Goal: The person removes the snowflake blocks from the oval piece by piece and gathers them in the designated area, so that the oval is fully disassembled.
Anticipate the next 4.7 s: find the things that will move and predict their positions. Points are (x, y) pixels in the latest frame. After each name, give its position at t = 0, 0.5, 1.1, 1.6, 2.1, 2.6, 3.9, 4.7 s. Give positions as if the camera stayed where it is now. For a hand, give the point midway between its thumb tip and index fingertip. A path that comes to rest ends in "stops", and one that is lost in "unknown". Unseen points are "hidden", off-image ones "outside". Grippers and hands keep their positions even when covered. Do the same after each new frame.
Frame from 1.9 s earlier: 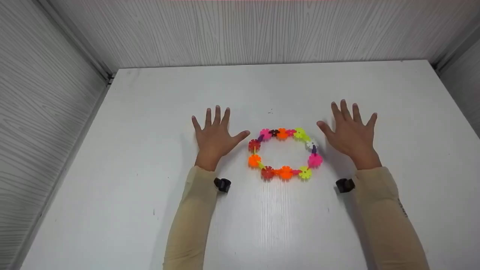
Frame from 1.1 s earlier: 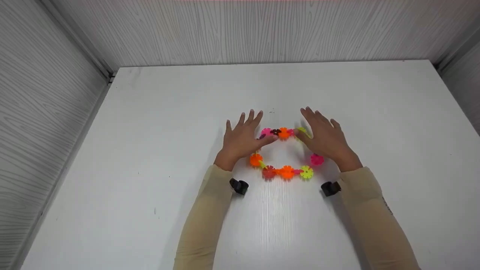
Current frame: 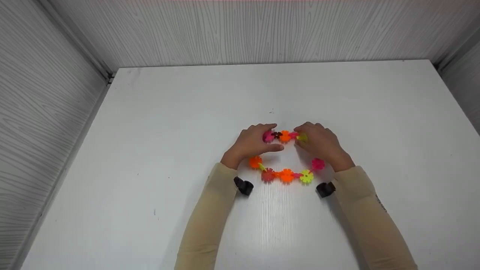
multicolored snowflake block chain: (287, 176) (285, 178) (283, 179) (277, 181) stops

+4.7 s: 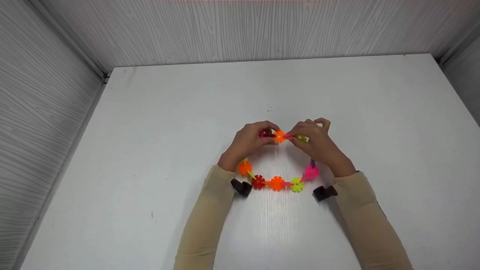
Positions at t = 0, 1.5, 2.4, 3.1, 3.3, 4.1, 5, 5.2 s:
multicolored snowflake block chain: (277, 184) (279, 185) (277, 186) (277, 186) (277, 185) (281, 182) (290, 184) (290, 185)
right hand: (284, 135) (284, 136) (283, 136) (283, 135) (282, 134) (290, 131) (296, 135) (297, 135)

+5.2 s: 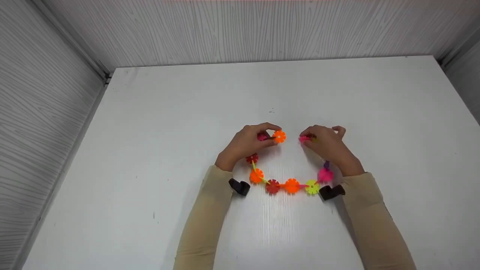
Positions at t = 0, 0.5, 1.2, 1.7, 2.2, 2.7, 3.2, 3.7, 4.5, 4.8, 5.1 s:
right hand: (299, 136) (295, 131) (286, 133) (280, 138) (280, 139) (280, 139) (280, 139) (282, 137) (284, 138) (284, 136) (284, 134)

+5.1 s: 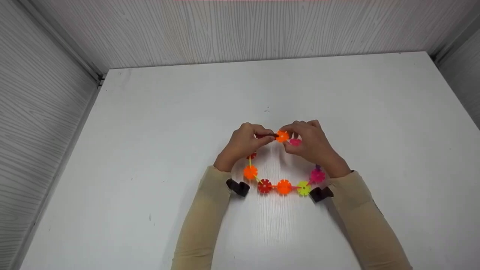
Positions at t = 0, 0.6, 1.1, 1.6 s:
orange snowflake block: (282, 137) (283, 136) (293, 130) (307, 121)
right hand: (280, 133) (280, 133) (289, 128) (304, 120)

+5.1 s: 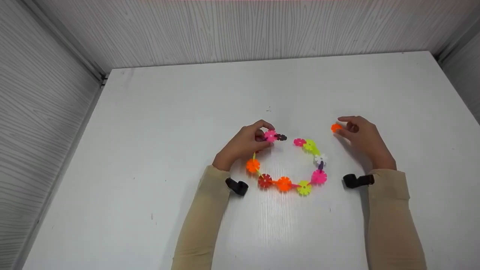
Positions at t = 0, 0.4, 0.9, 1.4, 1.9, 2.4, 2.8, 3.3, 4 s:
right hand: (334, 122) (327, 118) (310, 120) (295, 126) (284, 133) (280, 138) stops

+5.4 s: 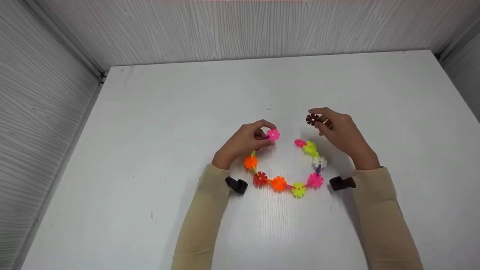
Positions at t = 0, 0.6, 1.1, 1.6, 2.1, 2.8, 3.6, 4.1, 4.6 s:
brown snowflake block: (312, 119) (331, 115) (343, 115) (352, 117) (355, 120) (355, 125) (353, 126) hidden hidden
right hand: (308, 116) (327, 111) (340, 111) (348, 114) (352, 117) (353, 121) (351, 122) (339, 114) (313, 111)

